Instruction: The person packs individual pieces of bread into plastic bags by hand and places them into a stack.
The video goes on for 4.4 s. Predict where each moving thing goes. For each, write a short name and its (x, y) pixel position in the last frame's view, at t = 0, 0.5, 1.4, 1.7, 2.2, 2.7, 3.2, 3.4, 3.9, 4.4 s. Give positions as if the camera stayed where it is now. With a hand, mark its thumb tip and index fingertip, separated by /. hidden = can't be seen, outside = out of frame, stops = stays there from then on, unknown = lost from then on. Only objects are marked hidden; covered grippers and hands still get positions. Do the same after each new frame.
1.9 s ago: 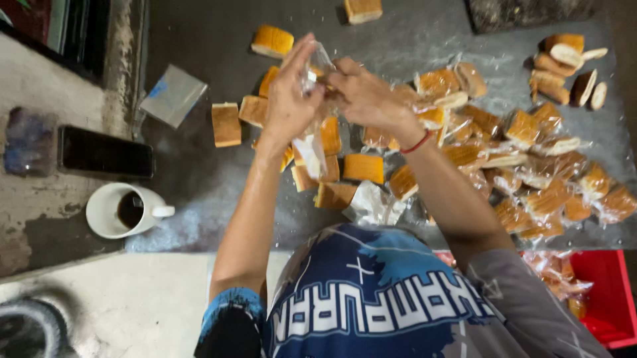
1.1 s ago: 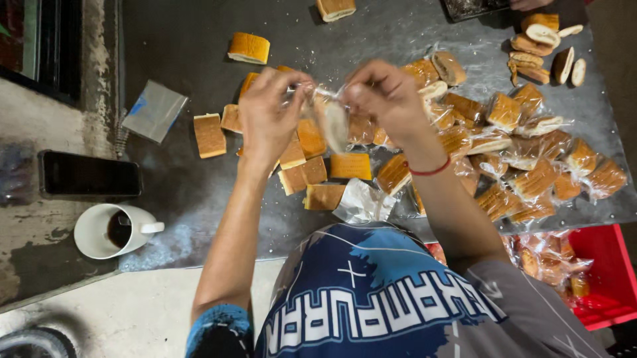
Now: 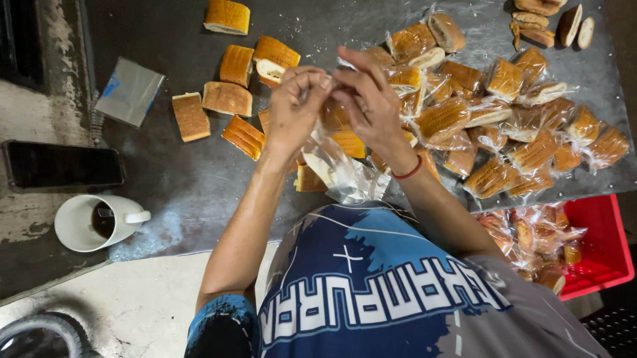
golden bread piece: (336, 114) (356, 115) (442, 116) stops
clear plastic bag: (336, 109) (356, 110) (442, 116) stops
clear plastic bag: hidden hidden (347, 119) (338, 107) (342, 110) (331, 89) (333, 86) (312, 60) (212, 35) (264, 42)
bunch of clear plastic bags: (330, 164) (346, 158) (351, 150) (322, 108) (321, 117) (318, 122) (312, 134) (313, 132) (290, 88) (279, 104)
left hand: (326, 85)/(331, 89) (350, 98)/(355, 90) (348, 80)/(338, 81) (324, 82)/(322, 78) (327, 87)/(321, 84) (327, 84)/(321, 78) (316, 71)/(317, 71) (314, 71)/(314, 78) (238, 63)/(250, 46) (276, 44)/(266, 18)
right hand: (340, 94)/(341, 78) (359, 100)/(364, 83) (354, 105)/(353, 104) (356, 86)/(351, 83) (355, 77)/(354, 74) (351, 79)/(361, 77) (358, 75)/(362, 55) (330, 69)/(345, 55) outside (295, 4)/outside

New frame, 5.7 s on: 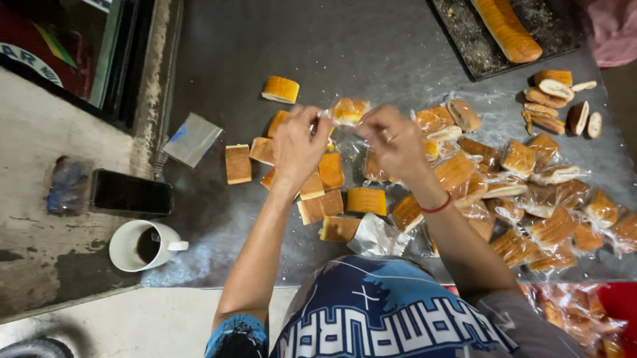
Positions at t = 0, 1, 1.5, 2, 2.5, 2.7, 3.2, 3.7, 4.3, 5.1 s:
golden bread piece: (348, 110) (361, 157) (463, 136) (487, 155) stops
golden bread piece: (281, 89) (281, 89) (281, 89) (281, 89) (281, 89) (281, 89) (283, 72) (280, 75) (285, 115) (319, 153)
clear plastic bag: (348, 112) (361, 153) (463, 136) (487, 155) stops
clear plastic bag: hidden hidden hidden (382, 163) (351, 129) (333, 120) (245, 87) (249, 99) (274, 115) (315, 143)
bunch of clear plastic bags: hidden (346, 191) (355, 177) (381, 172) (335, 172) (331, 169) (280, 112) (253, 140) (266, 174) hidden
left hand: (325, 120)/(323, 122) (356, 141)/(353, 139) (354, 146)/(342, 113) (396, 136)/(399, 125) (331, 116)/(334, 117) (327, 116)/(326, 115) (245, 91)/(243, 89) (251, 98)/(228, 73) (274, 127)/(263, 91) (290, 115)/(288, 114)
right hand: (361, 127)/(364, 127) (368, 142)/(369, 136) (491, 163)/(492, 165) (406, 158)/(403, 149) (371, 123)/(376, 117) (358, 108)/(369, 96) (284, 68)/(300, 45) (287, 70)/(294, 53) (273, 118)/(271, 107) (331, 114)/(335, 120)

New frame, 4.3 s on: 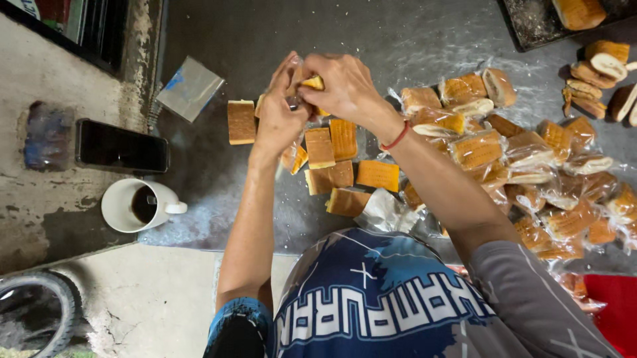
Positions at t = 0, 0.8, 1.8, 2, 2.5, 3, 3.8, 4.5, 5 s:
golden bread piece: (312, 84) (347, 132) (366, 146) (358, 142) (376, 127) (432, 123) (424, 82) stops
golden bread piece: (340, 82) (340, 82) (340, 82) (340, 82) (340, 82) (340, 82) (340, 82) (324, 72) (314, 110)
clear plastic bag: (302, 85) (342, 116) (363, 138) (358, 136) (375, 124) (430, 123) (424, 82) stops
clear plastic bag: hidden hidden hidden hidden hidden (378, 135) (355, 121) (262, 117) (301, 112)
bunch of clear plastic bags: (292, 154) hidden hidden hidden (345, 188) (379, 149) hidden hidden hidden
left hand: (304, 101)/(294, 56) (325, 90)/(323, 87) (362, 126)/(357, 125) (374, 121)/(375, 113) (385, 117)/(383, 115) (384, 107)/(378, 83) (356, 123)/(356, 125) (271, 127)/(270, 104) (315, 131)/(295, 85)
right hand: (305, 91)/(303, 77) (371, 92)/(374, 98) (370, 110)/(368, 108) (376, 116)/(374, 113) (405, 122)/(403, 116) (442, 115)/(445, 108) (365, 128)/(374, 116) (319, 79)/(333, 58) (315, 117)/(306, 98)

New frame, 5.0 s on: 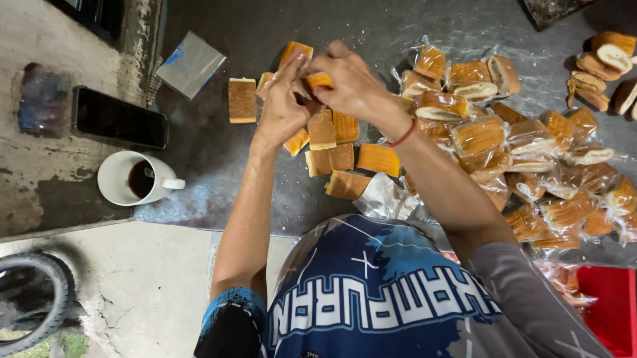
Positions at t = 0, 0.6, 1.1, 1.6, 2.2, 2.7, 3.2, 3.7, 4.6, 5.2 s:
golden bread piece: (318, 82) (328, 94) (386, 131) (390, 151) (407, 133) (452, 121) (455, 102) stops
golden bread piece: (378, 159) (378, 159) (378, 159) (378, 159) (378, 159) (378, 159) (378, 159) (378, 159) (378, 159) (402, 99)
clear plastic bag: (305, 85) (332, 85) (385, 125) (389, 144) (407, 129) (452, 121) (455, 102) stops
clear plastic bag: hidden hidden hidden hidden hidden hidden (371, 168) (376, 126) (339, 121) (334, 112)
left hand: (319, 105)/(300, 55) (318, 92)/(316, 61) (364, 78)/(366, 72) (382, 110)/(379, 123) (409, 121)/(409, 119) (417, 140)/(415, 134) (384, 130)/(386, 133) (359, 122)/(362, 110) (323, 116)/(321, 113) (346, 125)/(341, 93)
right hand: (319, 90)/(311, 69) (352, 94)/(350, 92) (429, 80)/(424, 81) (390, 98)/(390, 95) (400, 125)/(402, 115) (485, 115)/(484, 108) (444, 121)/(444, 113) (392, 124)/(392, 99) (370, 142)/(372, 128) (405, 99)/(419, 80)

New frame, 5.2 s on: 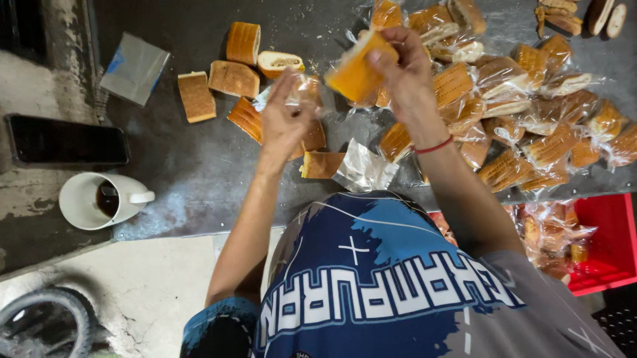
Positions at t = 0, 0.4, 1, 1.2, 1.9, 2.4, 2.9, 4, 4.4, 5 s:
golden bread piece: (360, 68) (349, 64) (332, 80) (328, 102) (335, 29) (344, 120) (343, 105) (372, 141) stops
clear plastic bag: (292, 94) (318, 81) (329, 69) (329, 91) (335, 31) (343, 114) (343, 102) (371, 140) stops
stack of clear plastic bags: (364, 169) (364, 169) (364, 169) (364, 169) (364, 169) (364, 169) (364, 169) (361, 101) (348, 106) (306, 125)
left hand: (307, 106)/(295, 73) (328, 96)/(313, 53) (318, 84)/(309, 39) (315, 68)/(309, 41) (319, 54)/(326, 60) (334, 72)/(334, 64) (334, 72)/(336, 74) (333, 83)/(332, 80) (359, 92)/(358, 78) (289, 77)/(290, 70)
right hand: (361, 67)/(374, 43) (352, 75)/(378, 43) (338, 98)/(343, 91) (364, 72)/(367, 76) (339, 76)/(339, 73) (345, 62)/(343, 65) (346, 82)/(349, 70) (369, 110)/(382, 70) (358, 95)/(370, 80) (403, 45)/(392, 48)

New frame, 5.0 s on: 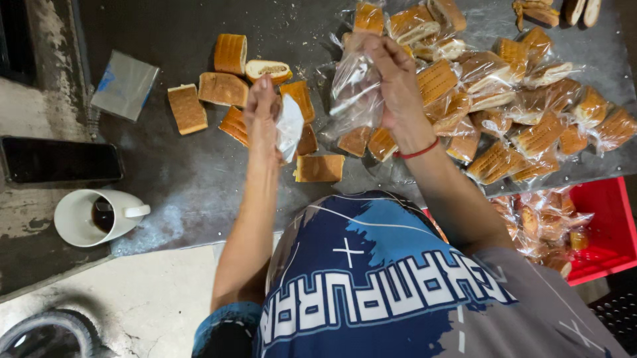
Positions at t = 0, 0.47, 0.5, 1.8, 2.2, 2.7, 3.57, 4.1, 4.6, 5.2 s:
bread piece with filling: (269, 71) (269, 71) (269, 71) (271, 53) (266, 58) (273, 70) (319, 38) (341, 97) (327, 110) (366, 78)
clear plastic bag: (353, 92) (322, 91) (318, 86) (205, 87) (258, 74) (285, 53) (318, 31) (339, 92) (328, 102) (368, 77)
stack of clear plastic bags: (289, 127) (305, 142) (305, 144) (230, 151) (261, 133) (256, 132) (281, 123) (293, 131) (304, 138) (317, 145)
left hand: (267, 82)/(269, 74) (310, 94)/(312, 98) (307, 96)/(308, 99) (213, 101)/(204, 77) (264, 89)/(251, 34) (272, 72)/(262, 25) (303, 48)/(302, 55) (317, 86)/(321, 72) (321, 73)/(324, 72) (355, 82)/(340, 47)
right hand: (376, 41)/(365, 45) (335, 69)/(341, 68) (335, 72)/(343, 68) (286, 71)/(292, 57) (288, 68)/(295, 54) (313, 74)/(325, 69) (328, 69)/(330, 65) (335, 68)/(337, 68) (335, 76)/(333, 67) (407, 17)/(385, 16)

